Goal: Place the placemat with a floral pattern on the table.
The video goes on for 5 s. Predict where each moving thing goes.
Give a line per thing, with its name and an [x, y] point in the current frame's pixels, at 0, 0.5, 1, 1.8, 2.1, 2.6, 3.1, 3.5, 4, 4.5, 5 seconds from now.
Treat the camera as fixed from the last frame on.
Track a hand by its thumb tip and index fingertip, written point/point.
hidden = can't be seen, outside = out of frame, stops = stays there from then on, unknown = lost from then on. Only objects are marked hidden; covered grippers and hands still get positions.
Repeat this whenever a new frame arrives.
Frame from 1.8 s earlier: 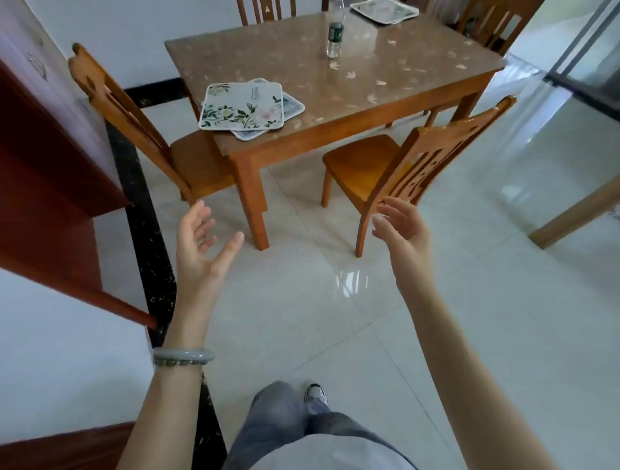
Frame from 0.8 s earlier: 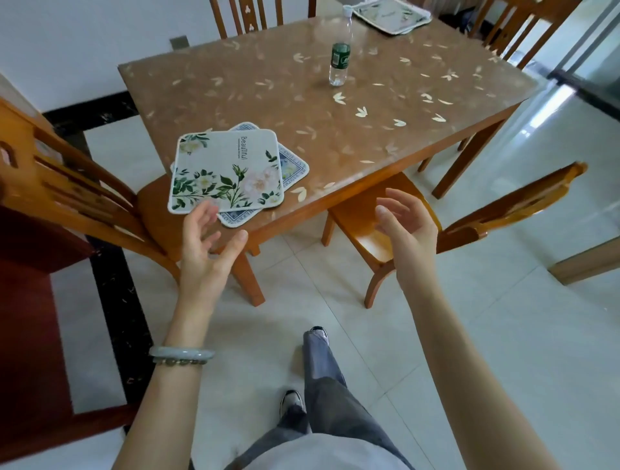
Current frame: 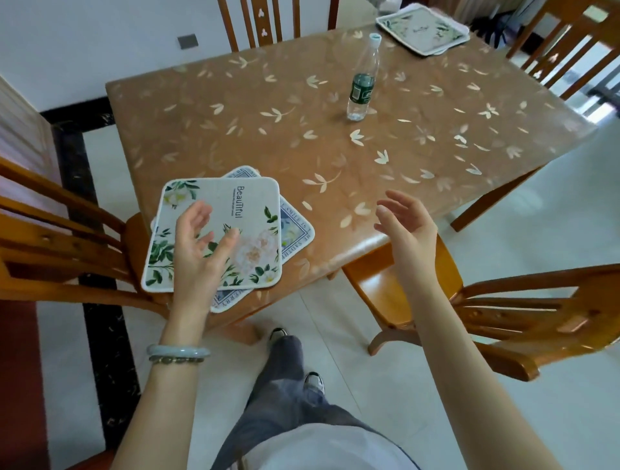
white floral placemat without border: [217, 233] [217, 233] [217, 233] [218, 240] [220, 239] [219, 184] [221, 106] [275, 129] [382, 149] [407, 175] [401, 179]
left hand: [237, 229]/[207, 199] [215, 159]/[190, 136] [198, 166]/[173, 150] [241, 199]/[238, 171] [237, 198]/[233, 183] [215, 131]/[219, 130] [155, 75]/[151, 64] [216, 129]/[212, 126] [326, 162]/[326, 157] [357, 186]/[358, 184] [354, 190]/[351, 185]
right hand: [379, 206]/[385, 191] [340, 149]/[346, 139] [294, 150]/[296, 142] [273, 191]/[274, 184] [284, 182]/[288, 176] [277, 182]/[278, 175] [300, 146]/[295, 143] [343, 136]/[340, 139] [431, 140]/[436, 139] [452, 163]/[455, 165] [445, 170]/[450, 174]

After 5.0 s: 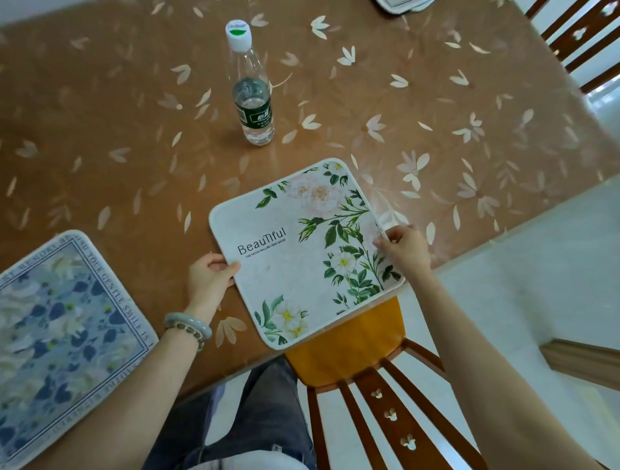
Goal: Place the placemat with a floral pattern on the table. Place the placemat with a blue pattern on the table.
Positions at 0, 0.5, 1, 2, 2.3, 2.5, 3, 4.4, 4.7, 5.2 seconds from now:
left hand: [238, 267]/[231, 261] [234, 241]/[211, 226] [280, 222]/[263, 197] [276, 272]/[264, 240] [281, 281]/[272, 250] [302, 316]/[299, 280] [302, 331]/[301, 291] outside outside outside
right hand: [376, 239]/[382, 243] [349, 208]/[360, 182] [276, 210]/[268, 187] [358, 256]/[363, 227] [357, 262]/[364, 234] [329, 292]/[339, 260] [308, 316]/[317, 285] [19, 357]/[54, 278] outside/[20, 291] [75, 322]/[98, 291]

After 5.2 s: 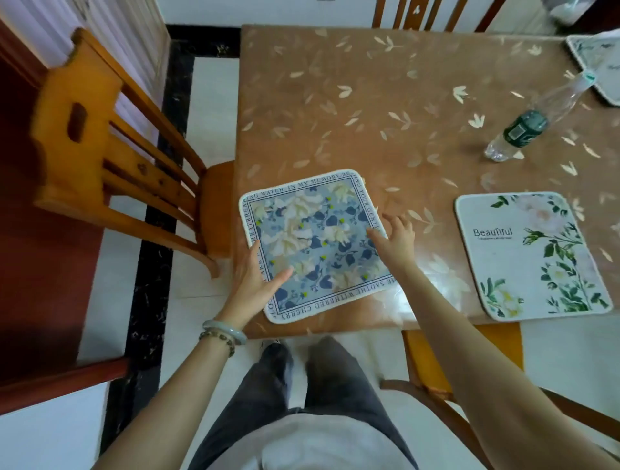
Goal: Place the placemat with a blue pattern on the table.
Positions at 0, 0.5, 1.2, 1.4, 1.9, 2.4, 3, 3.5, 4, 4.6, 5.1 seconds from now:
blue patterned placemat: [317, 244] [317, 246] [303, 191] [303, 169] [308, 163] [305, 162] [305, 149] [304, 152] [304, 155] [299, 154] [296, 152]
left hand: [294, 269]/[266, 239] [273, 244]/[267, 237] [236, 180]/[233, 179] [239, 154]/[236, 153] [247, 142]/[245, 142] [244, 143]/[243, 142] [305, 198]/[300, 199] [301, 196]/[302, 200] [251, 151]/[245, 151] [247, 153]/[249, 157] [282, 123]/[278, 104]
right hand: [369, 230]/[382, 216] [369, 224]/[377, 226] [372, 173]/[374, 178] [371, 153]/[375, 155] [368, 150]/[372, 154] [368, 153]/[369, 157] [313, 88]/[312, 89] [318, 108]/[316, 96] [363, 155]/[364, 158] [358, 154]/[356, 155] [292, 117]/[291, 101]

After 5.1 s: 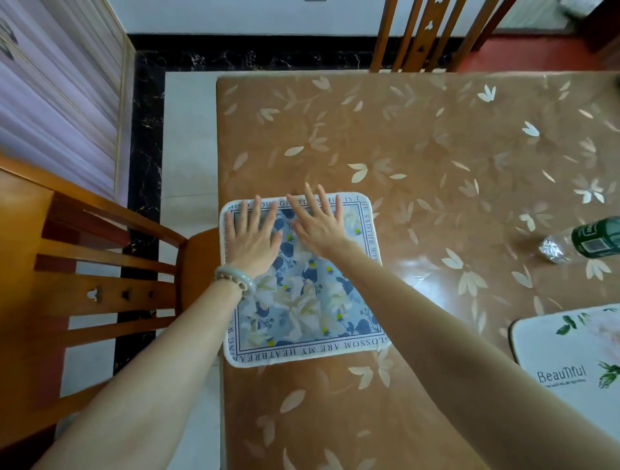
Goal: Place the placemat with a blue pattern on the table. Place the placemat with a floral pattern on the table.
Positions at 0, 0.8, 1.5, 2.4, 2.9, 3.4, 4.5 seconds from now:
left hand: [280, 229]/[272, 200] [264, 237]/[244, 209] [300, 342]/[278, 305] [291, 341]/[283, 302] unknown
right hand: [293, 220]/[290, 194] [342, 223]/[352, 198] [323, 340]/[330, 302] [331, 346]/[336, 296] outside unknown

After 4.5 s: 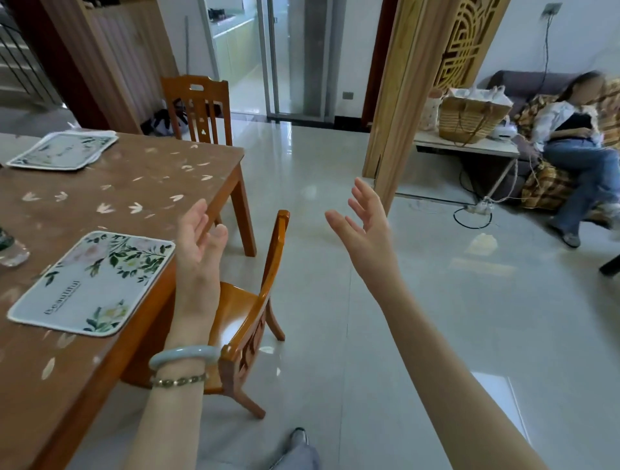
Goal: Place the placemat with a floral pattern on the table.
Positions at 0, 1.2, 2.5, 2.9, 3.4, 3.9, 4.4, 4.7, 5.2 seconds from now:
white floral placemat with black line border: [63, 150] [63, 150] [63, 150] [63, 150] [63, 150] [71, 148] [72, 149] [75, 139] [120, 144]
left hand: [219, 220]/[205, 196] [256, 87]/[241, 87] [177, 60]/[160, 67] [155, 63]/[141, 69] [84, 94]/[69, 101] [60, 151]/[49, 163] [55, 156]/[54, 163] [77, 145]/[77, 149] [146, 148]/[149, 146]
right hand: [324, 210]/[353, 177] [296, 83]/[302, 73] [188, 50]/[181, 46] [150, 49]/[140, 48] [101, 79]/[94, 80] [83, 127]/[83, 130] [88, 133]/[87, 131] [85, 123]/[82, 125] [98, 131]/[94, 135]

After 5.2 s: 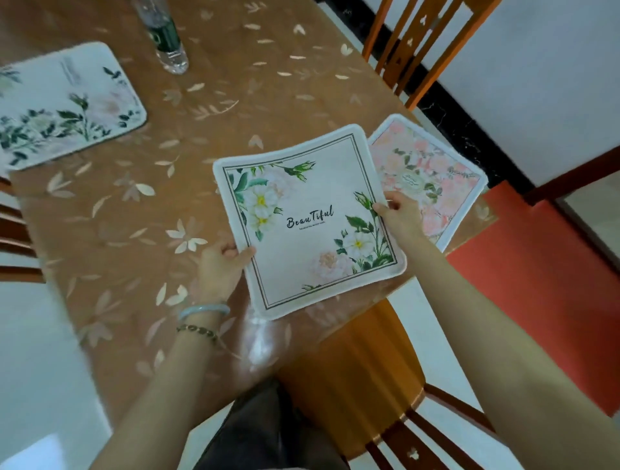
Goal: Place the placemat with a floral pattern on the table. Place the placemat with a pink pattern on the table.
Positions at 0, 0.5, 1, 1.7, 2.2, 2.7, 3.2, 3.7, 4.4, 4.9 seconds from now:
white floral placemat with black line border: [310, 221] [311, 250] [311, 255] stops
left hand: [252, 249]/[243, 253] [266, 286]/[260, 292] [265, 291]/[257, 296] [256, 268]/[231, 270] [272, 217]/[258, 199] [260, 226]/[246, 203] [291, 294]/[272, 270] [325, 353]/[314, 323] outside/[321, 388] unknown
right hand: [376, 206]/[376, 199] [362, 222]/[367, 214] [367, 231]/[366, 229] [366, 229]/[366, 206] [278, 218]/[271, 198] [305, 198]/[308, 175] [355, 272]/[359, 245] [323, 332]/[328, 300] outside/[533, 430] unknown

